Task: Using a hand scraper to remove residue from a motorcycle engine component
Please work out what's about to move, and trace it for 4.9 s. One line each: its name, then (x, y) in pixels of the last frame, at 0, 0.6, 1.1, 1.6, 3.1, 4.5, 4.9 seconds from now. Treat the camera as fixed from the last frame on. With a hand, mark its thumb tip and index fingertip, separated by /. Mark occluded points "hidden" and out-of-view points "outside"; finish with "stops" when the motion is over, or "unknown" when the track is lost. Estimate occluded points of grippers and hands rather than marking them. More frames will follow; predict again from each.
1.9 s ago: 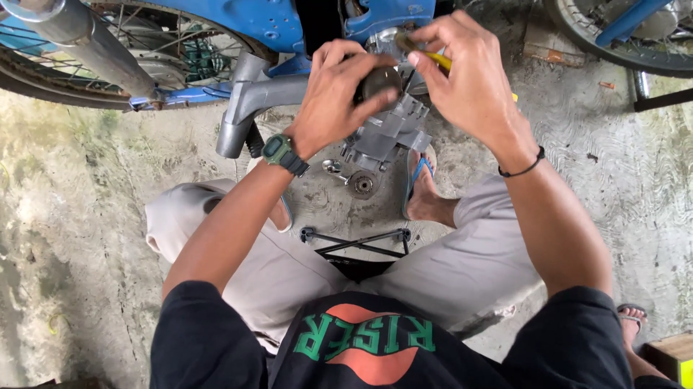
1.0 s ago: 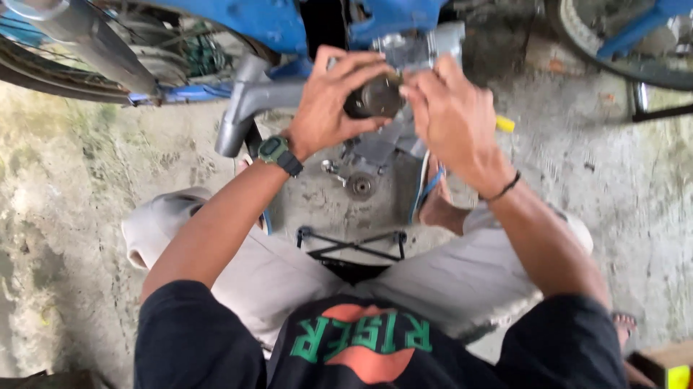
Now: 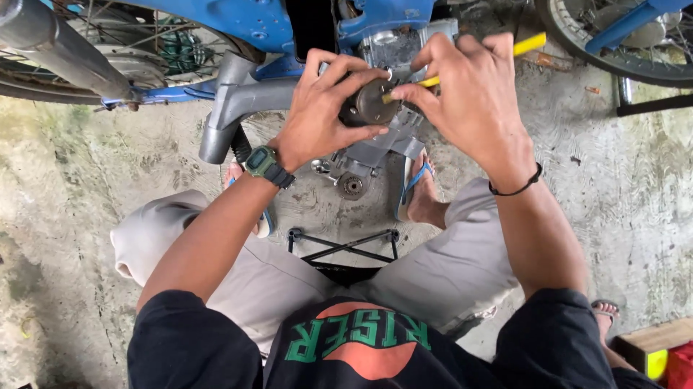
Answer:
yellow-handled scraper brush: (463, 71) (452, 81) (445, 95) (440, 83) (465, 67) (435, 84) (450, 70)
right hand: (386, 98)/(419, 72) (378, 104)/(420, 84) (381, 112)/(420, 92) (377, 107)/(416, 84) (382, 96)/(418, 78) (361, 99)/(408, 86) (378, 88)/(413, 76)

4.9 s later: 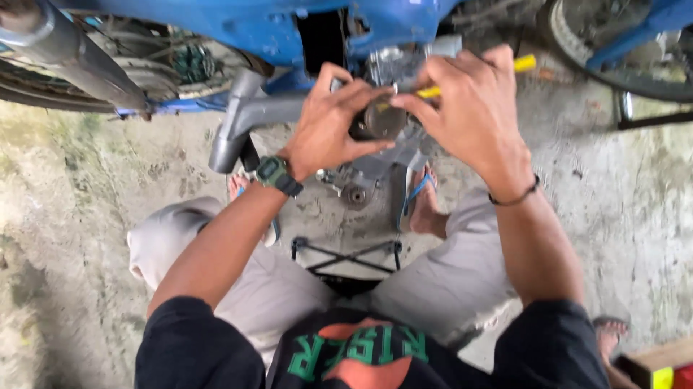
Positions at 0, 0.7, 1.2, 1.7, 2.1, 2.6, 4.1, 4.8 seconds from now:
yellow-handled scraper brush: (455, 86) (428, 83) (451, 90) (468, 79) (462, 110) (462, 112) (450, 88) (432, 109)
left hand: (396, 146)/(389, 84) (396, 142)/(380, 100) (394, 143)/(382, 93) (398, 144)/(382, 92) (398, 143)/(382, 92) (398, 142)/(382, 91) (397, 143)/(390, 85) (396, 143)/(389, 85)
right hand: (384, 102)/(418, 92) (384, 73)/(396, 87) (404, 80)/(421, 98) (415, 69)/(434, 96) (442, 117)/(441, 106) (455, 116)/(454, 105) (460, 66)/(469, 87) (441, 74)/(455, 91)

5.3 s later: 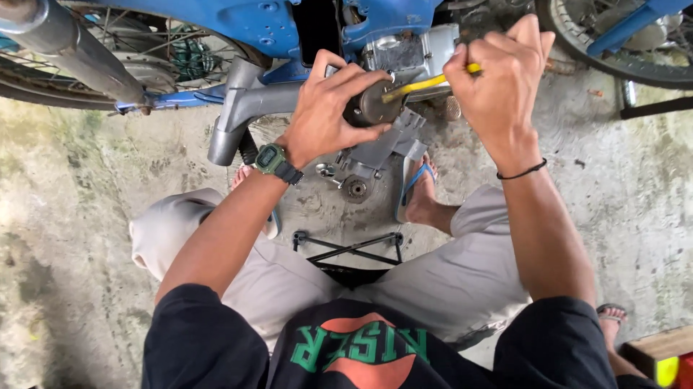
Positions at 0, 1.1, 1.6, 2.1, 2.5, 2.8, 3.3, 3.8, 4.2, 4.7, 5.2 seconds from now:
yellow-handled scraper brush: (448, 77) (434, 87) (427, 92) (454, 77) (448, 82) (469, 74) (472, 65) (463, 76) (459, 76) (422, 100) (455, 68)
left hand: (393, 129)/(385, 72) (392, 127)/(385, 72) (392, 129)/(385, 70) (392, 126)/(385, 71) (393, 130)/(384, 70) (394, 125)/(371, 80) (379, 127)/(390, 79) (389, 129)/(385, 70) stops
right hand: (453, 52)/(458, 67) (444, 55)/(457, 75) (440, 58)/(445, 74) (469, 46)/(483, 72) (456, 56)/(468, 75) (490, 45)/(502, 79) (492, 36)/(500, 74) (482, 49)/(499, 81) (474, 50)/(491, 82) (427, 63)/(436, 70) (466, 42)/(479, 66)

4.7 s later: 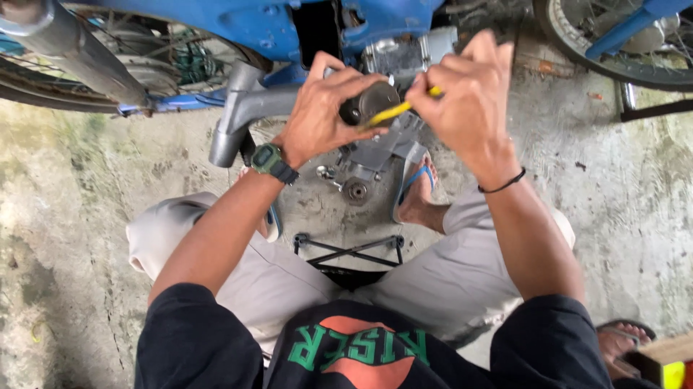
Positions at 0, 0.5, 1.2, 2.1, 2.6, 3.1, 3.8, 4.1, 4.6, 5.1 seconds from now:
yellow-handled scraper brush: (419, 100) (451, 69) (442, 84) (445, 78) (438, 78) (410, 92) (427, 69) (430, 65) (415, 89) (432, 85)
right hand: (424, 64)/(433, 71) (462, 43)/(476, 67) (452, 53)/(463, 72) (458, 48)/(466, 71) (440, 52)/(447, 67) (422, 56)/(428, 69) (427, 48)/(438, 65) (431, 41)/(437, 58) (428, 56)/(437, 76) (438, 54)/(451, 69)

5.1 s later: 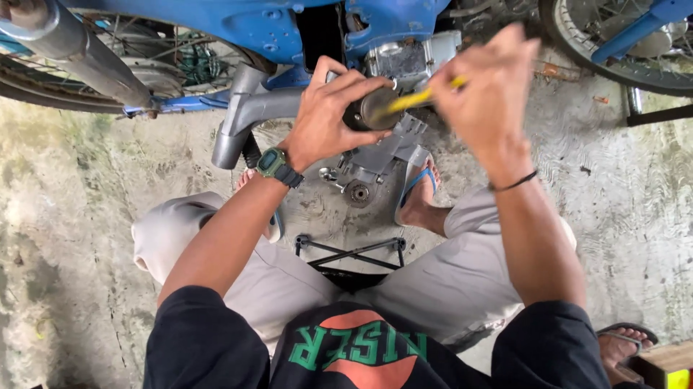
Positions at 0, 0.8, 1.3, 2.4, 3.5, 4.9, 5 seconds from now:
yellow-handled scraper brush: (435, 92) (475, 70) (450, 80) (457, 81) (428, 104) (438, 103) (444, 97)
left hand: (392, 137)/(387, 80) (394, 139)/(377, 82) (393, 135)/(377, 84) (396, 135)/(391, 82) (391, 142)/(389, 79) (304, 52)/(313, 31) (301, 47)/(315, 37)
right hand: (441, 61)/(454, 76) (494, 43)/(504, 81) (463, 55)/(478, 86) (467, 57)/(477, 78) (435, 71)/(450, 92) (450, 71)/(464, 95) (454, 71)/(467, 96)

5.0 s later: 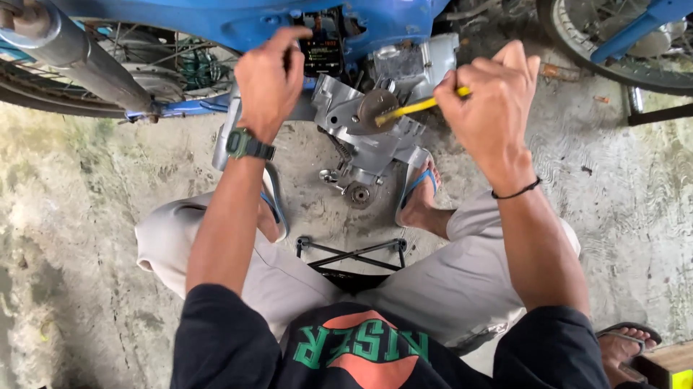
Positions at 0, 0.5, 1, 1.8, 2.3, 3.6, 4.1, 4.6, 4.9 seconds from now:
yellow-handled scraper brush: (440, 100) (425, 113) (428, 105) (443, 90) (422, 105) (434, 95) (429, 91) (407, 115) (411, 113)
left hand: (298, 52)/(311, 42) (387, 138)/(375, 87) (395, 134)/(368, 93) stops
right hand: (449, 75)/(462, 100) (435, 75)/(445, 94) (441, 74)/(450, 92) (446, 65)/(452, 80) (432, 76)/(444, 96) (442, 66)/(454, 86) (431, 66)/(442, 80) (418, 80)/(430, 94) (420, 79)/(431, 93)

